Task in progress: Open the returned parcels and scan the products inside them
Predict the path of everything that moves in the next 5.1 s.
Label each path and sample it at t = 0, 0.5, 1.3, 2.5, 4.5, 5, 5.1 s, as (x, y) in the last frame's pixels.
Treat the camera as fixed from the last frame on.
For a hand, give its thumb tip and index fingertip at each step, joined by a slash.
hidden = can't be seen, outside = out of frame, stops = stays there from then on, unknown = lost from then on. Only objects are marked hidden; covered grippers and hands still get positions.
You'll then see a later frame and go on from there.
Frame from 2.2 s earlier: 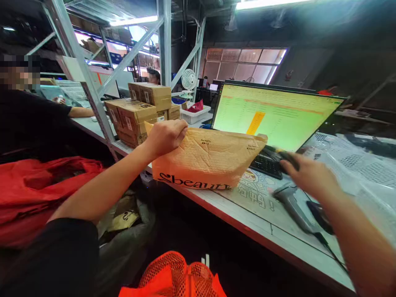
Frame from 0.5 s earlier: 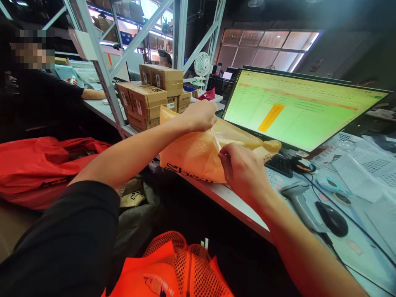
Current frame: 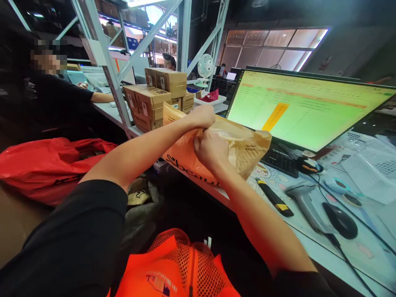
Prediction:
yellow padded mailer: (223, 150) (205, 148) (221, 155) (204, 152) hidden hidden hidden
white and cream beauty product bag: hidden (204, 154) (204, 154) (204, 154) (203, 162) (194, 145) (195, 109)
left hand: (210, 117)/(209, 119) (205, 97)/(201, 98) (227, 117)/(214, 112) (197, 121)/(192, 116) (191, 147)/(190, 147) (185, 123)/(183, 120) (191, 112)/(189, 105)
right hand: (197, 136)/(201, 140) (188, 181)/(194, 188) (172, 163)/(184, 152) (206, 184)/(204, 181) unknown

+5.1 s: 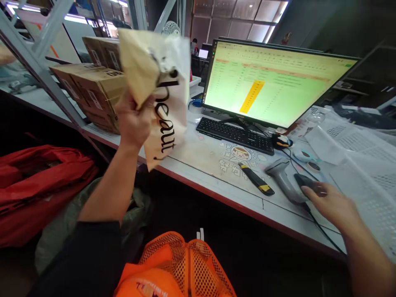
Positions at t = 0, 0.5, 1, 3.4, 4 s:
white and cream beauty product bag: (160, 95) (205, 160) (206, 161) (175, 153) (177, 159)
gray barcode scanner: (285, 180) (281, 174) (305, 163) (266, 177) (290, 182)
left hand: (156, 100)/(152, 91) (204, 190)/(214, 188) (199, 176)/(211, 159) (164, 133)/(164, 139) (168, 145)/(167, 149)
right hand: (295, 185)/(313, 188) (274, 181)/(281, 179) (300, 167)/(304, 168) (267, 185)/(269, 183) (287, 164)/(294, 163)

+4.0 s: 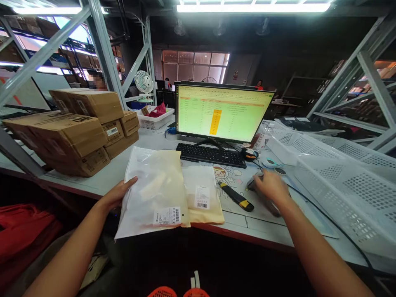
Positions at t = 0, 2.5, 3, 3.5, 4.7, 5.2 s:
yellow padded mailer: hidden (79, 257) (55, 253) (110, 200) (162, 198) (162, 194)
gray barcode scanner: (263, 190) hidden hidden (273, 211) (260, 188) (257, 176)
left hand: (142, 178)/(142, 182) (97, 255)/(92, 255) outside/(6, 264) (43, 132)/(44, 135) (227, 249)/(221, 216) (223, 262)/(222, 235)

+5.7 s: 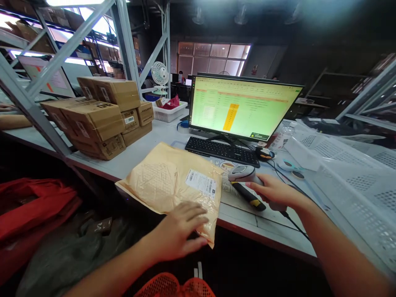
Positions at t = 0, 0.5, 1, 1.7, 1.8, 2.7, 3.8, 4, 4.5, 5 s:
yellow padded mailer: (173, 183) (173, 183) (173, 183) (173, 183) (173, 183) (234, 181) (210, 155) (199, 158) (192, 166) (186, 165)
black and yellow utility knife: (249, 196) (249, 196) (249, 196) (249, 196) (249, 196) (327, 112) (294, 114) (289, 130) (239, 146) (246, 187)
gray barcode scanner: (249, 177) (273, 190) (273, 186) stops
left hand: (207, 241)/(210, 223) (185, 217)/(198, 197) (183, 215)/(197, 196) (177, 216)/(192, 199) (171, 213)/(186, 199) (219, 134)/(214, 136) (194, 112)/(198, 108) (192, 121)/(194, 122) (188, 138)/(187, 142) (199, 132)/(193, 126)
right hand: (243, 183)/(248, 185) (265, 170)/(270, 172) (241, 164)/(239, 164) (235, 164)/(233, 165) (234, 173)/(233, 173) (296, 120)/(302, 115) (270, 122)/(273, 127) (266, 136)/(268, 134) (234, 149)/(236, 143) (246, 188)/(249, 188)

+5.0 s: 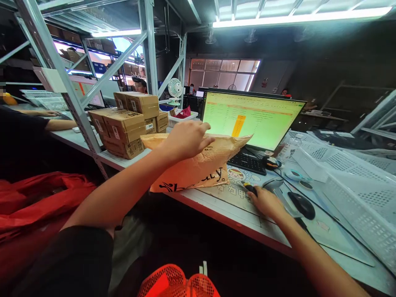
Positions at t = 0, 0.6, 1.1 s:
yellow padded mailer: (198, 163) (190, 167) (186, 169)
black and yellow utility knife: (251, 190) (275, 214) (275, 214)
right hand: (251, 191)/(254, 192) (207, 153)/(206, 140) (183, 203)/(190, 211)

